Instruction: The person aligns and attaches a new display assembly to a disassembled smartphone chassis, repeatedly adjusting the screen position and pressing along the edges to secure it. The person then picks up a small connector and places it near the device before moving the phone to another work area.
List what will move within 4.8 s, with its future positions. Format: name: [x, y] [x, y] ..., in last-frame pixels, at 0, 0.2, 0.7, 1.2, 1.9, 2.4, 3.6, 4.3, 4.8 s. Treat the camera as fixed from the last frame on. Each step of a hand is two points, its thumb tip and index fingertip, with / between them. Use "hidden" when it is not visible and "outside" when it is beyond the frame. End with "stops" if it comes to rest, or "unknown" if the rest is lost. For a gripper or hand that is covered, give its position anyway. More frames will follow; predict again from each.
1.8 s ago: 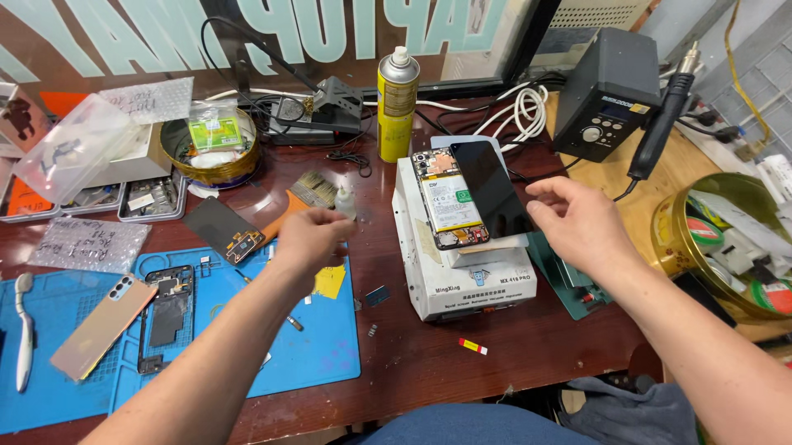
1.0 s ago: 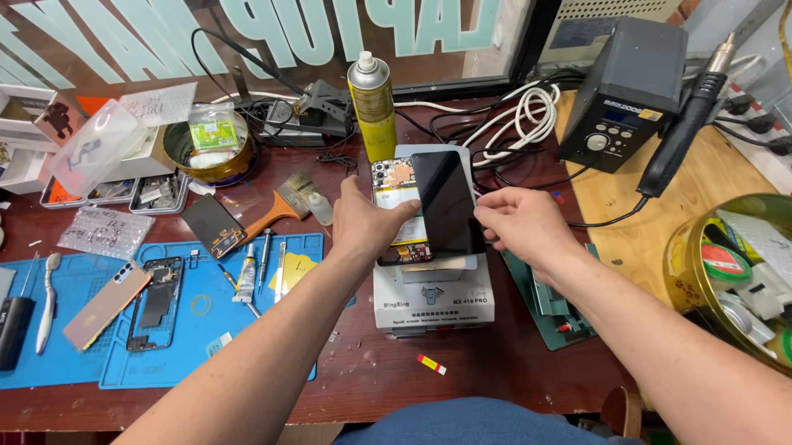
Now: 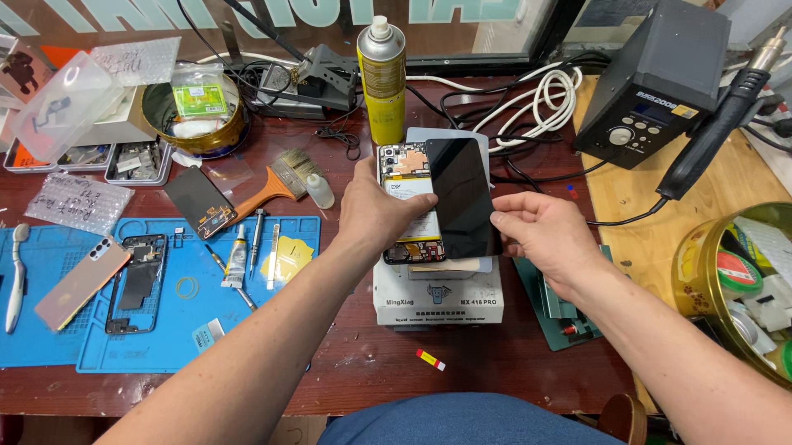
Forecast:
left hand: [432, 202]/[380, 164] [433, 201]/[382, 164] [433, 198]/[383, 166] [421, 223]/[421, 195] [414, 226]/[422, 201] stops
right hand: [494, 217]/[489, 208] [496, 216]/[491, 206] [496, 216]/[491, 209] [501, 210]/[491, 191] [498, 212]/[494, 183] [501, 210]/[501, 177] [501, 210]/[492, 190] stops

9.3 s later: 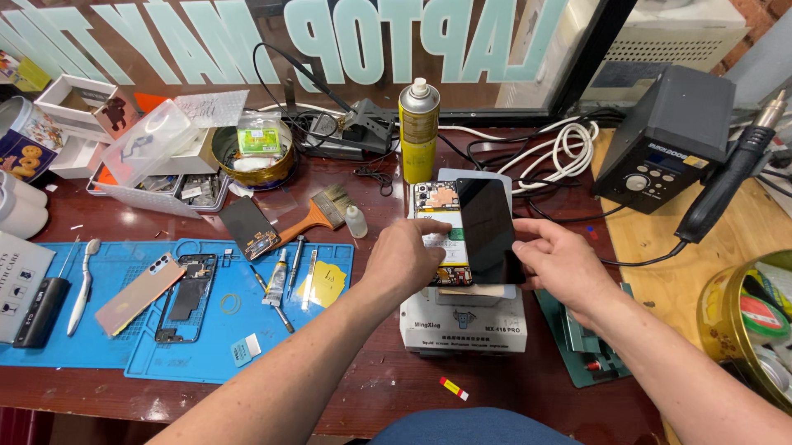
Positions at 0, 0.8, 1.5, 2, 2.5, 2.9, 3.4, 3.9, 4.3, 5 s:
left hand: [438, 255]/[445, 230] [438, 258]/[441, 216] [463, 248]/[433, 201] [414, 222]/[408, 223] [402, 218]/[408, 223] [406, 226]/[408, 218] [425, 223]/[414, 224] [466, 234]/[417, 204] [445, 231]/[403, 211] [451, 228]/[409, 209]
right hand: [516, 246]/[507, 228] [526, 236]/[522, 224] [514, 197]/[500, 177] [509, 238]/[534, 197] [550, 225]/[543, 222] [540, 218]/[538, 208] [523, 217]/[520, 208] [506, 219]/[501, 198] [527, 204]/[520, 184] [525, 227]/[528, 223]

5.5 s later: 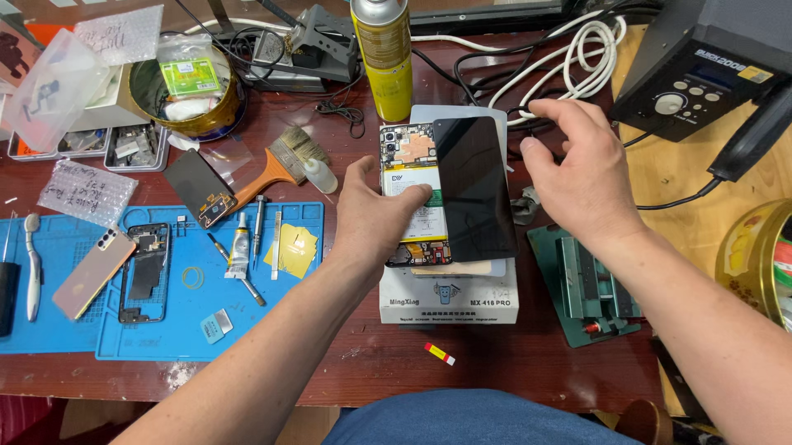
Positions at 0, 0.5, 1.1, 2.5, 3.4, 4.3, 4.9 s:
left hand: [424, 192]/[372, 162] [397, 193]/[374, 181] [366, 181]/[370, 174] [374, 180]/[382, 174] stops
right hand: [528, 145]/[533, 110] [420, 209]/[413, 153] [401, 222]/[405, 167] [399, 223]/[400, 155] [409, 216]/[402, 163] [400, 218]/[399, 166] [399, 217]/[398, 164]

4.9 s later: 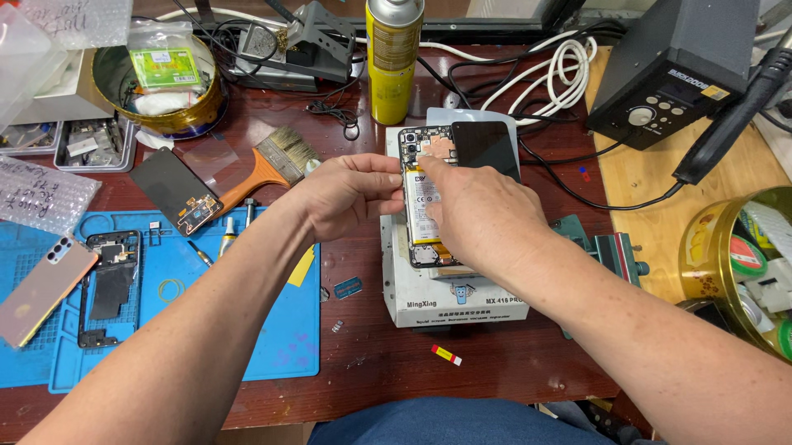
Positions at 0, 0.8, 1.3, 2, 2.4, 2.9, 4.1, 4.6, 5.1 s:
opened smartphone chassis with exposed battery: [432, 197] [432, 197] [431, 197] [431, 196] [437, 195] [438, 190] [441, 192] [450, 188] [474, 191]
new black display panel: [486, 155] [486, 155] [486, 155] [486, 155] [500, 191] [504, 185] [508, 186] [514, 187] [560, 175]
left hand: [394, 176]/[403, 171] [394, 176]/[403, 172] [393, 176]/[403, 171] [389, 162]/[394, 159] [445, 193]/[382, 161] [465, 201]/[388, 147] [448, 195]/[410, 184] [455, 183]/[450, 175] [500, 183]/[490, 161]
right hand: [432, 212]/[426, 161] [432, 215]/[425, 163] [433, 214]/[425, 166] [440, 203]/[438, 149] [527, 139]/[503, 118] [569, 196]/[551, 183] [516, 203]/[533, 159] [521, 200]/[525, 185] [575, 180]/[577, 167]

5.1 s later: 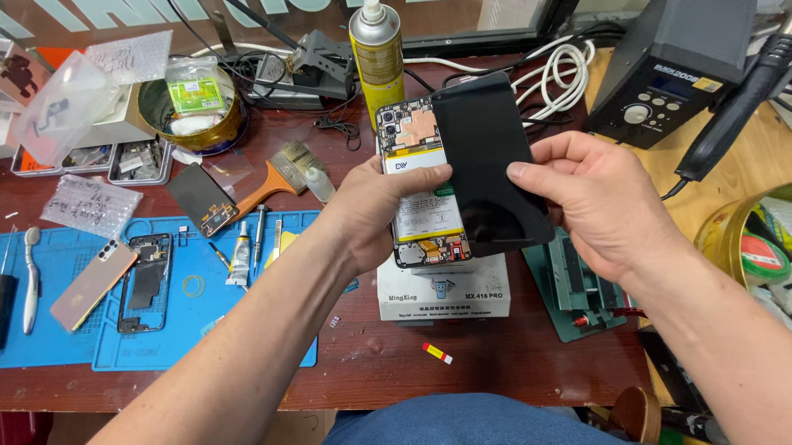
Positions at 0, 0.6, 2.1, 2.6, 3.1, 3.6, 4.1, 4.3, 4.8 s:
opened smartphone chassis with exposed battery: [422, 184] [332, 204] [265, 190] [312, 236] [318, 218] [309, 211] [322, 229] [317, 225] [346, 226]
new black display panel: [490, 164] [398, 210] [278, 194] [324, 260] [342, 229] [345, 214] [342, 251] [329, 245] [387, 229]
left hand: [440, 175]/[439, 156] [366, 191]/[366, 171] [284, 185]/[295, 159] [332, 225]/[347, 200] [342, 213]/[343, 185] [334, 209]/[332, 179] [345, 224]/[350, 197] [344, 218]/[347, 193] [371, 218]/[364, 197]
right hand: [520, 172]/[525, 159] [489, 117]/[474, 86] [418, 153]/[393, 185] [377, 143]/[399, 101] [462, 186]/[463, 158] [450, 193]/[434, 191] [404, 172]/[409, 107] [407, 244]/[419, 236] [439, 234]/[443, 216]

